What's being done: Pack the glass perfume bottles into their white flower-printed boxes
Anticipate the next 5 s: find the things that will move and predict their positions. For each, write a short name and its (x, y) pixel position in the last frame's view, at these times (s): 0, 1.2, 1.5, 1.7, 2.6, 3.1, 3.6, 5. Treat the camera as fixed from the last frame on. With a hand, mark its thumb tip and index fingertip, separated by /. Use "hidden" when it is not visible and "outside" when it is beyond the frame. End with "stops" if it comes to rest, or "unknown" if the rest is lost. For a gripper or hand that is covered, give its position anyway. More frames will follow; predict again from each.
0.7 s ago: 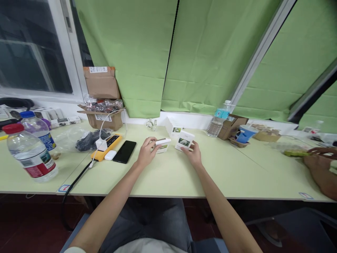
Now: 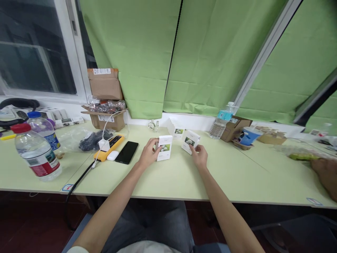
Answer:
white flower-printed box: (165, 148) (168, 149) (167, 149) (168, 149) (171, 141) (170, 141) (172, 144) (171, 139)
white flower-printed box: (190, 142) (186, 147) (185, 147) (185, 146) (190, 145) stops
left hand: (161, 148)/(161, 143) (164, 153)/(164, 145) (164, 153)/(164, 145) (164, 153)/(164, 145) (156, 138)/(155, 136) (160, 130)/(157, 129) (159, 130)/(158, 124) (152, 126)/(149, 125)
right hand: (191, 146)/(194, 147) (194, 152)/(192, 144) (194, 146)/(199, 144) (192, 146)/(196, 146) (170, 148)/(172, 142) (170, 147)/(171, 141) (170, 148)/(170, 144) (174, 145)/(178, 134)

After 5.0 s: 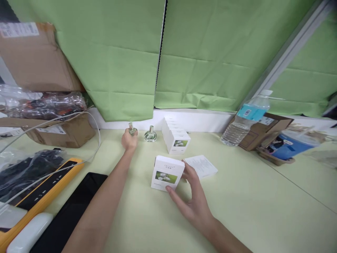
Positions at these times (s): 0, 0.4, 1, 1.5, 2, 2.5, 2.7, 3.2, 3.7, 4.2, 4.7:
white flower-printed box: (167, 175) (166, 176) (164, 190) (156, 224) (159, 234) (159, 250) (155, 243) (152, 236) (152, 241) (154, 245) outside
round glass perfume bottle: (132, 131) (140, 138) (147, 154) (146, 190) outside outside outside (147, 248) (157, 240) (162, 238) hidden
left hand: (137, 132)/(133, 130) (142, 144)/(141, 137) (152, 158)/(151, 152) (162, 201)/(148, 170) outside/(177, 240) outside outside/(170, 240) outside/(155, 230) outside/(156, 238) (168, 246)/(167, 224) outside/(166, 240)
right hand: (174, 187)/(183, 163) (174, 188)/(183, 162) (173, 197)/(172, 177) (167, 242)/(157, 227) (165, 243)/(164, 226) (165, 251)/(163, 214) (164, 249)/(165, 215) (159, 245)/(160, 208) (158, 249)/(156, 217) outside/(159, 219) outside/(161, 222)

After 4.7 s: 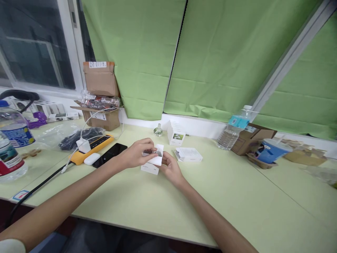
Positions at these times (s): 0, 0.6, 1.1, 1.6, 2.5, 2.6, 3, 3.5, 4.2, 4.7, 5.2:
white flower-printed box: (152, 164) (152, 160) (151, 162) (151, 163) (151, 164) (150, 165) (154, 163) (164, 154) (179, 141) stops
white flower-printed box: (189, 155) (189, 155) (189, 155) (189, 155) (189, 155) (189, 155) (189, 155) (188, 152) (196, 154) (195, 155) (189, 157)
round glass perfume bottle: (158, 131) (158, 131) (158, 131) (158, 131) (158, 131) (158, 131) (158, 131) (158, 131) (158, 131) (158, 131) (154, 142)
left hand: (157, 155)/(157, 157) (151, 156)/(151, 147) (145, 154)/(148, 148) (146, 154)/(145, 143) (149, 160)/(152, 154) (149, 159)/(152, 153) (152, 164)/(155, 152) (162, 157)/(165, 145) (178, 140)/(176, 130) (161, 134)/(157, 127) unknown
right hand: (154, 164)/(156, 158) (155, 163)/(164, 153) (157, 163)/(161, 157) (160, 158)/(158, 158) (158, 161)/(157, 148) (157, 162)/(154, 150) (171, 154)/(167, 148) (185, 154)/(192, 151) (196, 155)/(201, 153) (193, 155)/(197, 153) (183, 163)/(182, 155)

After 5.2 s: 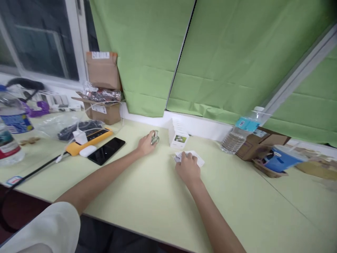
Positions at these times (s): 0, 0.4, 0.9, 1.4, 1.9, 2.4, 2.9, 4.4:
white flower-printed box: (189, 157) (162, 158) (158, 158) (153, 163) (150, 165) (146, 173) (149, 156) (146, 170)
round glass perfume bottle: (152, 139) (143, 155) (143, 156) (148, 159) (153, 159) (151, 160) (142, 143) (152, 155)
right hand: (181, 164)/(181, 155) (166, 162)/(160, 154) (163, 160)/(157, 154) (163, 156)/(156, 153) (160, 154)/(158, 151) (159, 154)/(156, 152) (157, 165)/(161, 148) (144, 173)/(146, 160)

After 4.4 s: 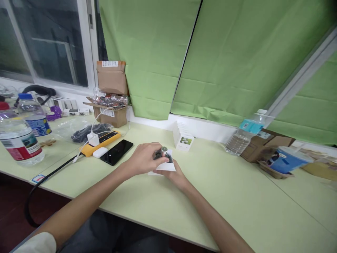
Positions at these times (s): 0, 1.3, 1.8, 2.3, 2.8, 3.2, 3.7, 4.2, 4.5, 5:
white flower-printed box: (164, 166) (162, 165) (162, 165) (163, 173) (161, 164) stops
round glass perfume bottle: (163, 155) (160, 154) (161, 160) (163, 167) hidden hidden hidden hidden hidden hidden
left hand: (167, 158)/(159, 159) (166, 154)/(167, 154) (165, 158)/(164, 162) (156, 178)/(162, 162) (154, 158)/(159, 158) (158, 163)/(160, 157) (162, 162)/(155, 152) (162, 162)/(157, 157) (162, 162)/(155, 159) (162, 163)/(162, 155)
right hand: (156, 172)/(157, 160) (156, 169)/(158, 159) (156, 170)/(157, 160) (159, 177)/(159, 170) (164, 162)/(174, 153) (167, 162)/(166, 159) (167, 160)/(164, 154) stops

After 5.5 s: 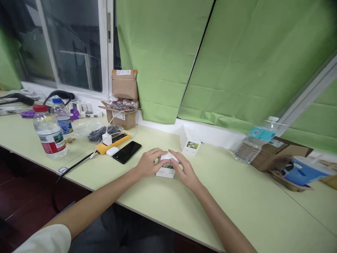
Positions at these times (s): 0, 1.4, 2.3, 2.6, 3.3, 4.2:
white flower-printed box: (167, 167) (193, 148) stops
left hand: (168, 161)/(168, 156) (144, 152)/(139, 142) (160, 166)/(163, 162) (158, 161)/(159, 155) (159, 164)/(162, 157) (158, 164)/(160, 159)
right hand: (172, 161)/(168, 152) (189, 153)/(200, 142) (186, 153)/(201, 142) (188, 152)/(192, 142) (184, 154)/(185, 157) (184, 158)/(184, 158)

